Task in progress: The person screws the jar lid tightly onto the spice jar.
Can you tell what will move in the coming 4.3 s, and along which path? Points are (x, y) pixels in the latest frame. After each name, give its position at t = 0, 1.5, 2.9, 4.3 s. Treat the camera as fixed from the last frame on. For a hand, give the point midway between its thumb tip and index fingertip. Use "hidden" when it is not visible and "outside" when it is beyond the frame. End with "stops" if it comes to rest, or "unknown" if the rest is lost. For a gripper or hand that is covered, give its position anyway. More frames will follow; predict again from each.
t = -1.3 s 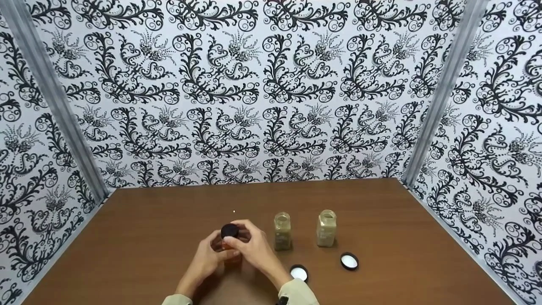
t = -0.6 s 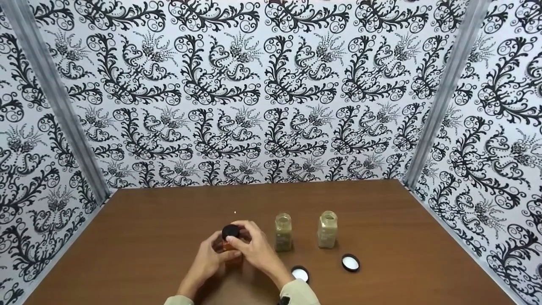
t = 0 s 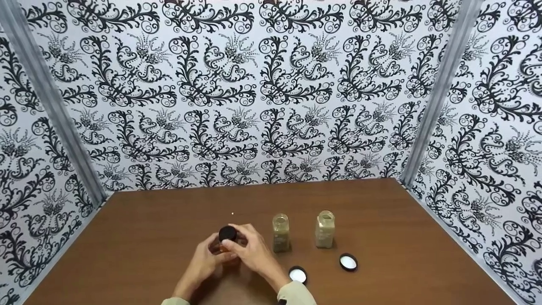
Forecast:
left hand: (236, 245) (233, 244) (245, 218) (277, 232)
right hand: (227, 235) (227, 235) (260, 252) (290, 279)

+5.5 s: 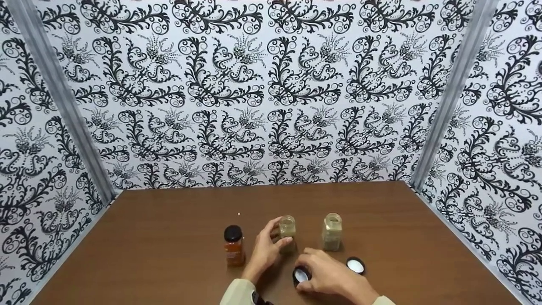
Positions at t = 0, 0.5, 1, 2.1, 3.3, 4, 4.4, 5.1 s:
black jar lid: (302, 275) (298, 263) (293, 247) (293, 224) (287, 217) stops
right hand: (298, 283) (296, 269) (290, 250) (292, 225) (289, 219) stops

